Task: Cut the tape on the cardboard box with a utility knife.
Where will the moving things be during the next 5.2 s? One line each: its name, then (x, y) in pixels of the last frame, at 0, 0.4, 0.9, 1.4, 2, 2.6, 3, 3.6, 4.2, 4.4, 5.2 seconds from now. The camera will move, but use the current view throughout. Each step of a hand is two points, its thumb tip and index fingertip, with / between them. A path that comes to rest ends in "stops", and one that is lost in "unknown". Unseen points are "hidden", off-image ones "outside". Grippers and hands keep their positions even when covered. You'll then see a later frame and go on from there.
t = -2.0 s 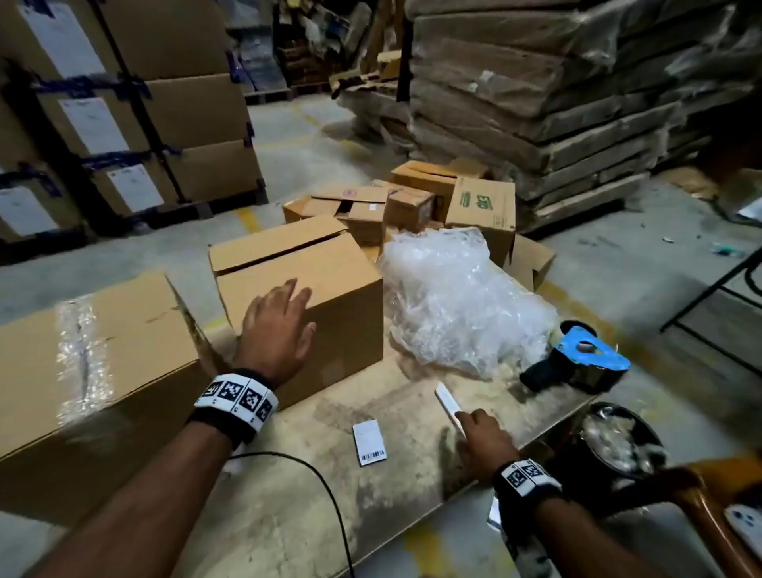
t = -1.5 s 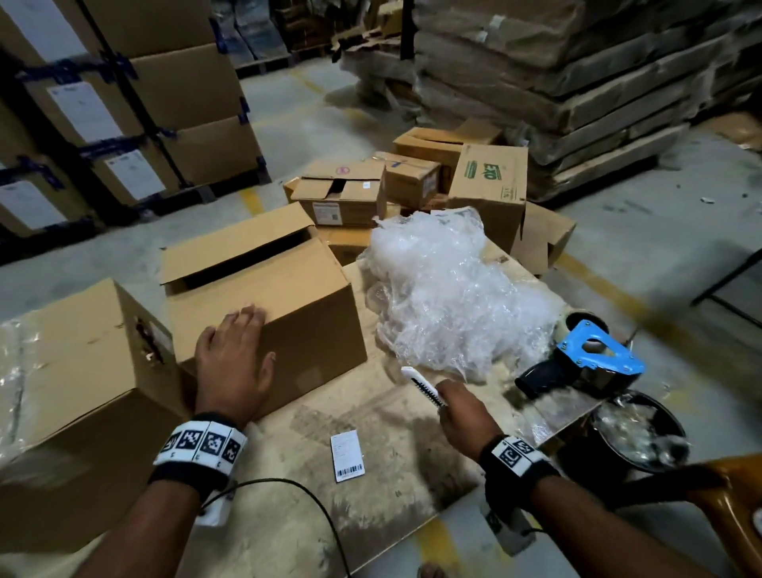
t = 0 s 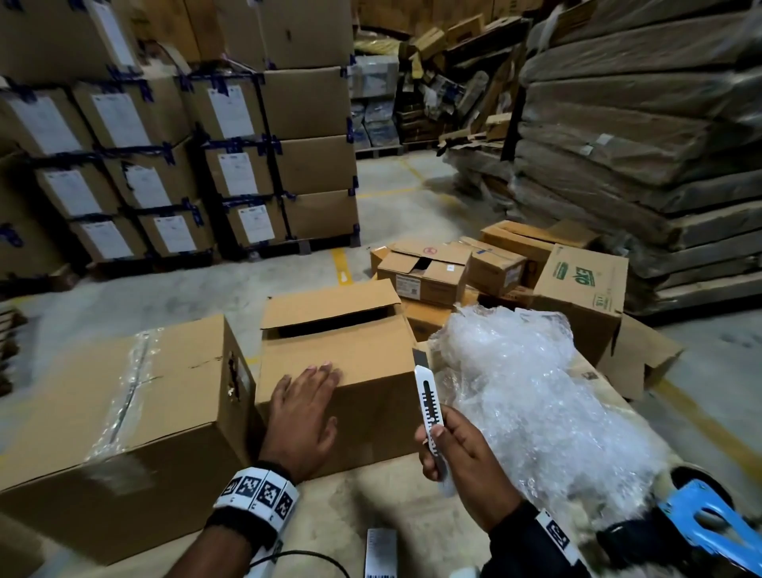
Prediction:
white utility knife: (430, 411) (417, 428) (267, 431) (144, 360) (141, 377) (134, 378) (109, 394) (62, 390) (58, 401) (55, 394) (40, 394)
cardboard box sealed with clear tape: (125, 431) (125, 431) (125, 431) (124, 440) (115, 487) (127, 479) (137, 481) (132, 489) (133, 487) stops
left hand: (334, 427)/(337, 375) (335, 413)/(340, 362) (157, 404)/(173, 388) (59, 423)/(48, 396) (34, 510)/outside (31, 467)/outside (37, 464)/outside (39, 460)/(4, 428) (37, 459)/(4, 427) (37, 460)/(4, 427) (44, 459)/(10, 425)
right hand: (435, 425)/(421, 428) (420, 438)/(412, 452) (274, 462)/(260, 442) (148, 378)/(144, 368) (160, 397)/(146, 387) (147, 396)/(141, 384) (130, 398)/(112, 384) (84, 388)/(80, 389) (83, 402)/(75, 398) (77, 394)/(72, 393) (62, 383)/(69, 392)

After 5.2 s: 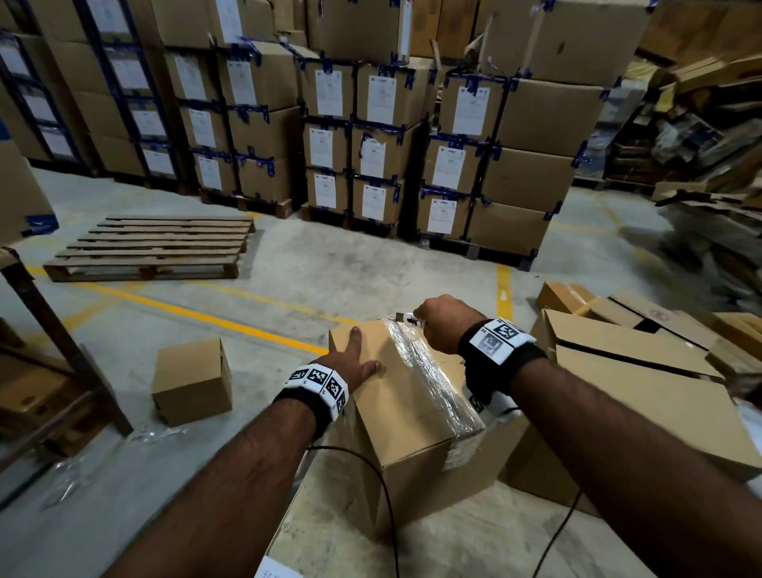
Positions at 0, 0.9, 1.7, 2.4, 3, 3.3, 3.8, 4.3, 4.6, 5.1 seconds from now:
white utility knife: (412, 319) (414, 328) (443, 367) (481, 410) (523, 474) (504, 418) (505, 444) (537, 459) (523, 459) (511, 464)
cardboard box sealed with clear tape: (419, 420) (421, 419) (420, 412) (420, 411) (426, 412) (424, 412) (434, 421) (441, 419) stops
left hand: (378, 364)/(355, 326) (376, 362)/(355, 326) (376, 361)/(354, 326) (377, 360)/(353, 326) (375, 359)/(352, 325) (375, 364)/(353, 334) (426, 461)/(401, 388) (429, 443)/(405, 397) (430, 445)/(416, 405) (435, 443)/(423, 421)
right hand: (434, 320)/(426, 326) (439, 330)/(430, 335) (467, 364)/(464, 376) (509, 401)/(514, 419) (545, 463)/(529, 460) (533, 422)/(514, 414) (527, 444)/(533, 462) (570, 474)/(530, 443) (580, 481)/(533, 459) (564, 484)/(519, 460)

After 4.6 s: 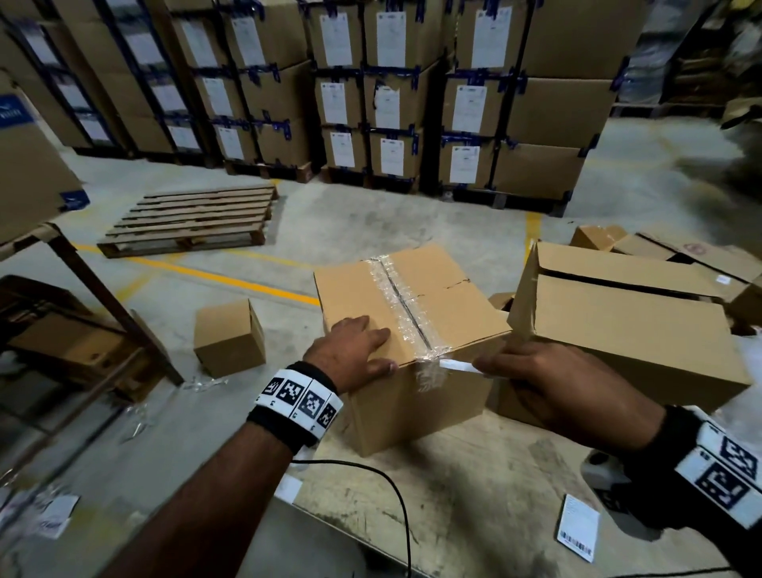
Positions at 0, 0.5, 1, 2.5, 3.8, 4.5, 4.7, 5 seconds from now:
white utility knife: (462, 367) (454, 373) (452, 372) (449, 376) (486, 361) (494, 375) stops
left hand: (394, 366)/(387, 332) (397, 362)/(390, 346) (393, 359)/(383, 356) (403, 363)/(393, 345) (410, 354)/(419, 328) (433, 343)/(425, 339) (427, 340)/(427, 345) (413, 341)/(419, 337)
right hand: (515, 384)/(471, 366) (502, 388)/(461, 369) (503, 394)/(462, 373) (477, 399)/(456, 374) (519, 389)/(487, 357) (522, 394)/(492, 359) stops

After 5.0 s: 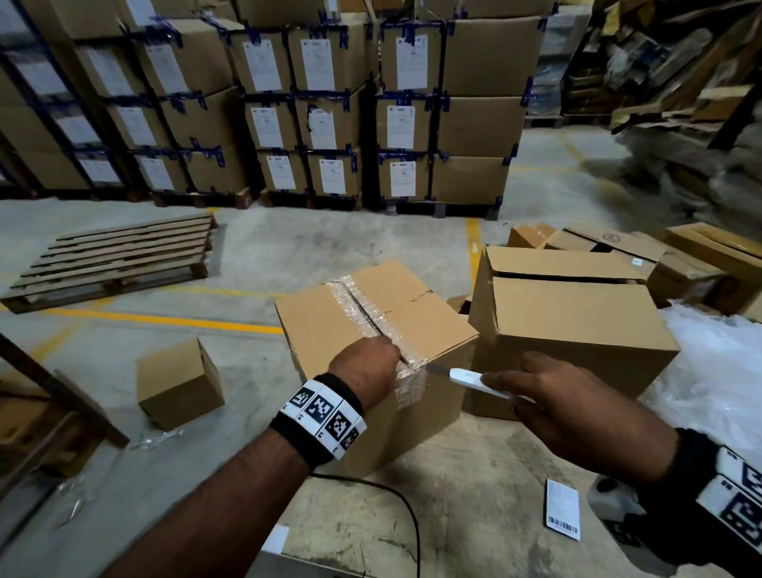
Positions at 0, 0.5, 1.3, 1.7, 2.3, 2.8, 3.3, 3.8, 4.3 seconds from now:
white utility knife: (474, 381) (466, 393) (446, 386) (446, 383) (441, 381) (451, 383) (476, 381) (492, 375) (464, 415)
left hand: (390, 359)/(394, 354) (367, 378)/(400, 345) (371, 375)/(399, 347) (371, 375)/(400, 346) (376, 373)/(401, 346) (378, 374)/(402, 345) (384, 376)/(403, 357) (412, 408)/(404, 355) (404, 406)/(404, 356)
right hand: (505, 395)/(471, 367) (496, 408)/(461, 382) (470, 399)/(446, 377) (474, 398)/(448, 379) (467, 396)/(442, 375) (479, 402)/(453, 377) (509, 399)/(475, 376) (519, 390)/(492, 367) (466, 418)/(449, 379)

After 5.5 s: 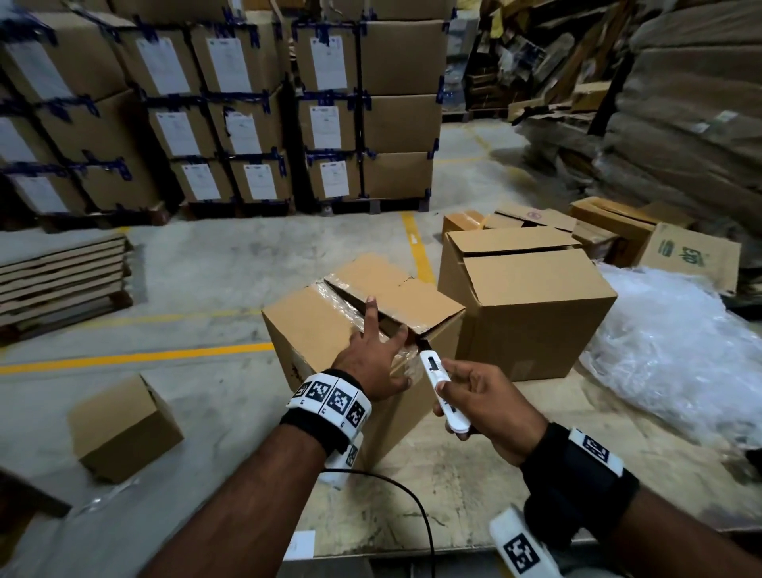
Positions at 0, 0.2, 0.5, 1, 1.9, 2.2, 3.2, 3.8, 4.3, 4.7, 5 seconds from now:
white utility knife: (442, 386) (462, 390) (463, 324) (409, 313) (403, 292) (399, 273) (396, 312) (423, 302) (432, 354) (419, 358) (419, 361)
cardboard box sealed with clear tape: (363, 352) (365, 353) (372, 355) (369, 353) (348, 351) (345, 351) (360, 348) (372, 339) stops
left hand: (410, 382)/(405, 328) (412, 387)/(403, 329) (336, 336)/(318, 314) (293, 321)/(281, 292) (293, 356)/(262, 335) (314, 345)/(307, 351) (325, 370)/(287, 328) (343, 355)/(321, 329) (354, 348)/(339, 338) (354, 344)/(349, 333) (356, 342)/(347, 332)
right hand: (438, 382)/(424, 361) (460, 394)/(448, 359) (477, 351)/(474, 335) (361, 366)/(414, 315) (399, 365)/(414, 286) (403, 321)/(410, 278) (395, 359)/(409, 314) (439, 324)/(436, 300) (459, 370)/(437, 349) (453, 373)/(423, 355) (447, 372)/(419, 352)

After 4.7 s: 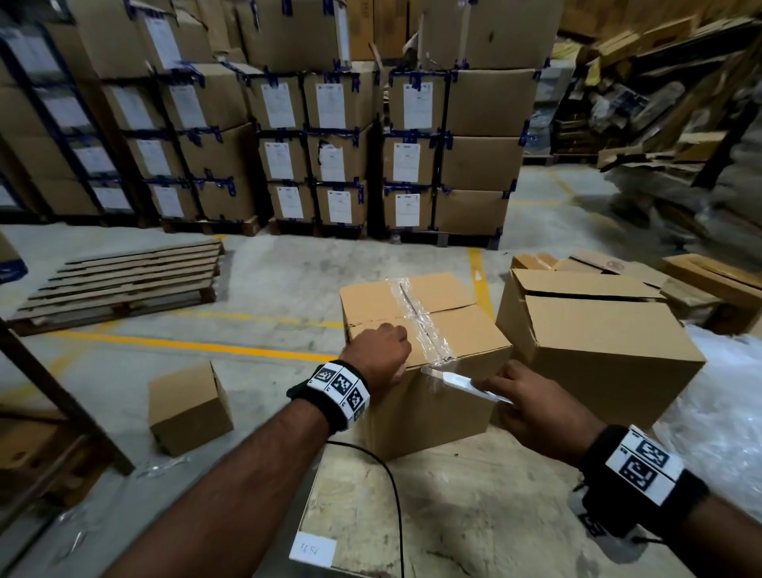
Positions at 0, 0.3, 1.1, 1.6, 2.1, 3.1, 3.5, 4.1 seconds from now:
white utility knife: (464, 384) (464, 386) (452, 383) (453, 385) (461, 376) (528, 384) (515, 388) (475, 384)
left hand: (402, 360)/(399, 349) (404, 358)/(397, 348) (403, 354)/(396, 348) (402, 355)/(396, 351) (402, 358)/(397, 344) (421, 348)/(413, 341) (421, 354)/(432, 344) (422, 361)/(434, 341)
right hand: (497, 405)/(469, 381) (491, 402)/(465, 377) (473, 401)/(452, 383) (476, 401)/(459, 384) (482, 396)/(463, 378) (546, 401)/(523, 372) (529, 403)/(508, 376) (496, 405)/(475, 375)

